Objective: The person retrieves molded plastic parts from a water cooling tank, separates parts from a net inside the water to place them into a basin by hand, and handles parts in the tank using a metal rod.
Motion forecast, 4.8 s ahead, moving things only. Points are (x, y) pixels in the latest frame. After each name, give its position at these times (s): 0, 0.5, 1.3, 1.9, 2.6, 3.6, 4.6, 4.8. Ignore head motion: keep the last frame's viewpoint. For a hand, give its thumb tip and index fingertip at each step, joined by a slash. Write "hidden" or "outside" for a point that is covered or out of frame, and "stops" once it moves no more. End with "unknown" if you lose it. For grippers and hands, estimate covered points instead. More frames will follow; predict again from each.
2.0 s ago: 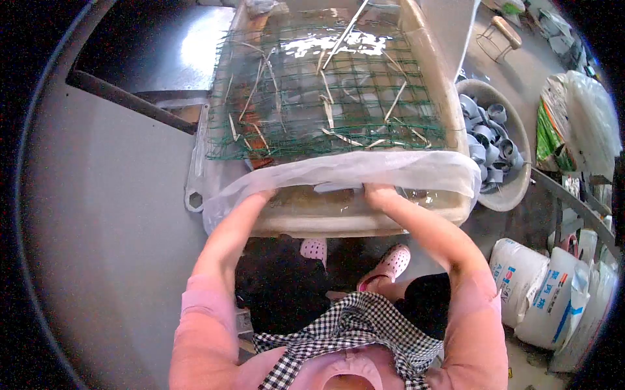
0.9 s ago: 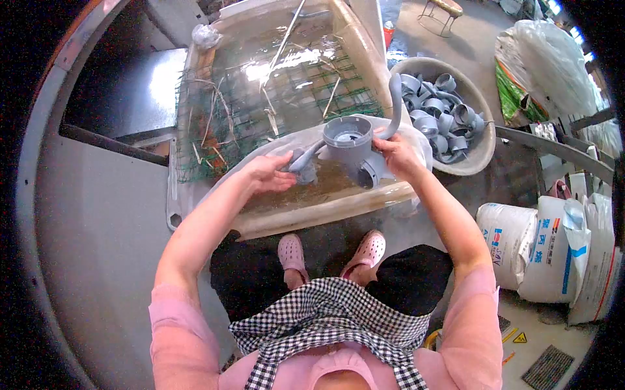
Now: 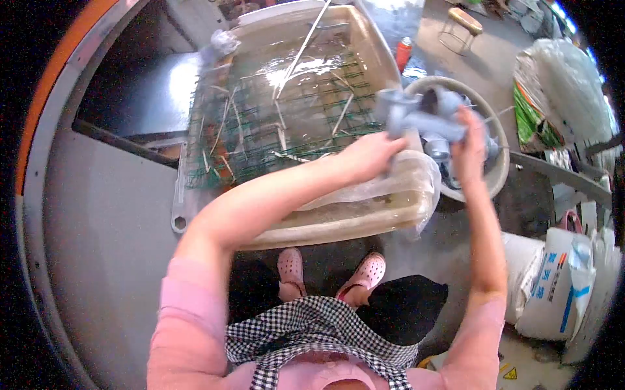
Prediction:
white mesh net: (376, 185) (329, 185) (290, 181) stops
gray molded plastic parts: hidden hidden (325, 197) (309, 206) (306, 206) (286, 207) (378, 127) (438, 114)
left hand: (389, 165)/(401, 147) (295, 189)/(288, 192) (249, 197)/(239, 194) (247, 187)/(243, 188) (253, 187)/(252, 188) (286, 212)/(287, 198) (263, 185)/(254, 182) (262, 184)/(254, 181)
right hand: (461, 137)/(462, 111) (375, 208)/(380, 202) (325, 189)/(337, 176) (319, 198)/(329, 194) (317, 200)/(328, 200) (291, 202)/(268, 192) (396, 153)/(395, 157) (444, 139)/(438, 140)

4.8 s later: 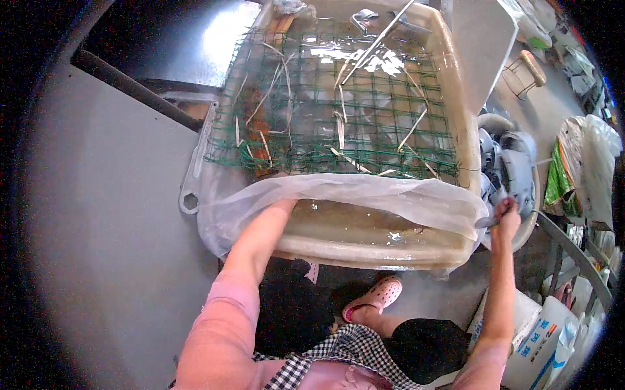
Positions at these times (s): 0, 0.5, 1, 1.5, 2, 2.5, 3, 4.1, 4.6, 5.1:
white mesh net: (347, 189) (347, 189) (347, 189) (347, 189) (347, 189) (347, 189) (347, 189) (330, 179) (332, 193) (334, 196)
gray molded plastic part: hidden hidden hidden (315, 215) (332, 210) (333, 214) (349, 218) (434, 231) stops
left hand: (302, 178)/(291, 170) (300, 169)/(291, 164) (306, 197)/(306, 192) (317, 229)/(318, 216) (319, 219)/(315, 200) (314, 206)/(312, 194) (336, 227)/(337, 221) (282, 182)/(276, 179) (279, 176)/(286, 178) (276, 169)/(285, 172)
right hand: (511, 200)/(505, 198) (488, 173)/(492, 163) (321, 217)/(323, 211) (311, 209)/(317, 199) (336, 232)/(342, 205) (366, 241)/(369, 209) (364, 248)/(368, 211) (310, 181)/(308, 174) (306, 193)/(302, 187) (307, 196)/(305, 188)

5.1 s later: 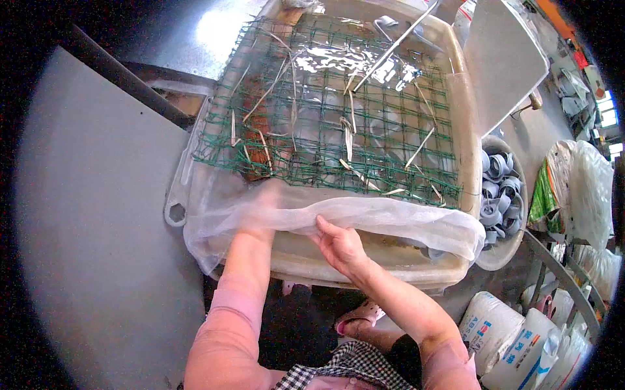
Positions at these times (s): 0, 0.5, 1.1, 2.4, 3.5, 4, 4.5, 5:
white mesh net: (340, 213) (346, 219) (537, 357) stops
gray molded plastic part: hidden hidden hidden (309, 228) (355, 235) (391, 223) (425, 202) (478, 188)
gray molded plastic ring with arms: hidden hidden hidden (284, 230) (411, 244) (418, 261) (423, 248) (405, 266)
left hand: (281, 181)/(290, 185) (289, 188)/(285, 191) (286, 197)/(278, 197) (292, 194)/(296, 192) (345, 254)/(344, 225) (400, 266)/(414, 248) (414, 261)/(432, 234) (385, 244)/(388, 241)
right hand: (321, 217)/(316, 207) (326, 210)/(318, 209) (311, 223)/(316, 206) (317, 231)/(316, 215) (364, 248)/(368, 229) (420, 264)/(433, 245) (430, 249)/(437, 239) (490, 224)/(479, 229)

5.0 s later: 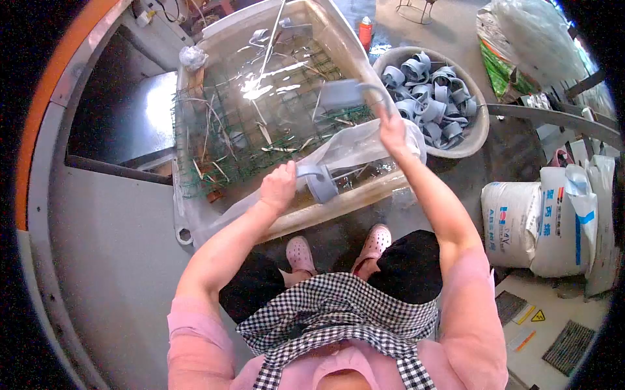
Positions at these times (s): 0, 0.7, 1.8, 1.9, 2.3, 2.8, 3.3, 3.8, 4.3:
white mesh net: (344, 148) (344, 148) (395, 134) (391, 135) (401, 136) (428, 138) stops
gray molded plastic ring with arms: (319, 182) (326, 156) (438, 91) (440, 93) (439, 92) (419, 102) (442, 97) (447, 87) (450, 86)
left hand: (289, 174)/(289, 170) (289, 141)/(289, 131) (371, 132)/(360, 115) (361, 137)/(350, 121) (390, 135)/(380, 120) (415, 92)/(409, 92) (443, 100)/(426, 93) (442, 81)/(431, 79) (444, 87)/(432, 84)
right hand: (374, 109)/(383, 121) (334, 154)/(326, 137) (437, 97)/(438, 98) (443, 97)/(440, 101) (442, 95)/(442, 98) (421, 107)/(419, 97) (446, 102)/(448, 98) (455, 106)/(464, 79) (461, 110)/(467, 88)

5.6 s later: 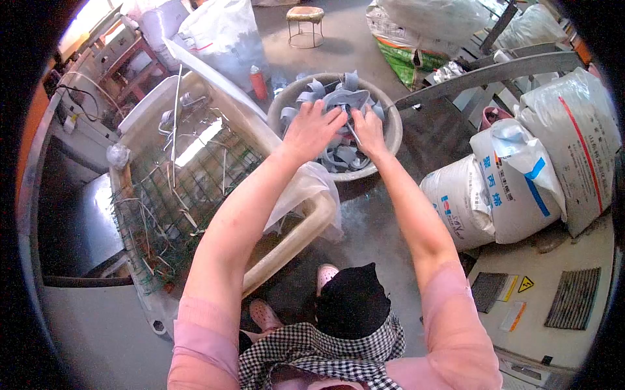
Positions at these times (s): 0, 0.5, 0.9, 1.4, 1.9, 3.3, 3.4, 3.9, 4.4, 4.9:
left hand: (334, 139)/(343, 113) (335, 121)/(340, 103) (327, 130)/(318, 111) (323, 137)/(324, 124) (310, 122)/(306, 95) (196, 296)/(188, 290) (201, 295)/(191, 291) (194, 297)/(194, 296) (189, 301)/(187, 300) (204, 300)/(190, 295)
right hand: (353, 111)/(356, 109) (351, 110)/(361, 101) (348, 112)/(355, 108) (348, 117)/(351, 108) (356, 100)/(365, 93) (203, 290)/(206, 281) (220, 283)/(225, 278) (252, 246)/(249, 239) (226, 261)/(222, 259) (214, 271)/(212, 267)

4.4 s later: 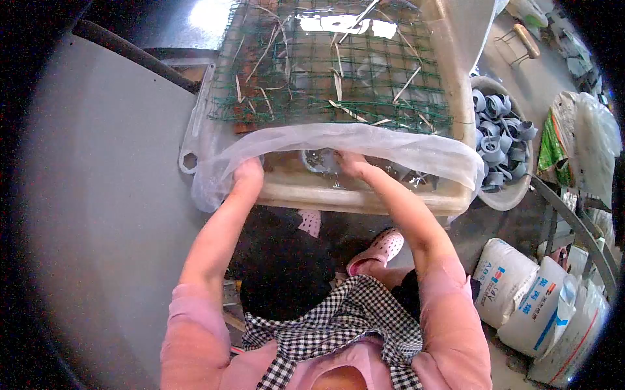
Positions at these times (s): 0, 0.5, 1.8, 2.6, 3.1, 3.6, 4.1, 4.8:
white mesh net: (342, 137) (342, 137) (342, 137) (342, 137) (342, 137) (342, 137) (341, 173) (361, 165)
brown wooden plank: (247, 73) (247, 73) (247, 73) (247, 73) (247, 73) (247, 73) (245, 76) (249, 88)
gray molded plastic part: hidden hidden hidden (418, 175) (349, 171) (315, 170) hidden hidden
left hand: (254, 161)/(251, 158) (279, 176)/(263, 157) (288, 179)/(291, 154) (288, 161)/(282, 153) (290, 160)/(283, 148) (261, 139)/(249, 131) (250, 139)/(228, 134) (240, 177)/(229, 167)
right hand: (342, 159)/(336, 152) (312, 154)/(310, 147) (322, 157)/(321, 145) (421, 167)/(426, 156) (359, 169)/(362, 166) (357, 185)/(359, 178) (435, 201)/(431, 188) (404, 103)/(416, 108)

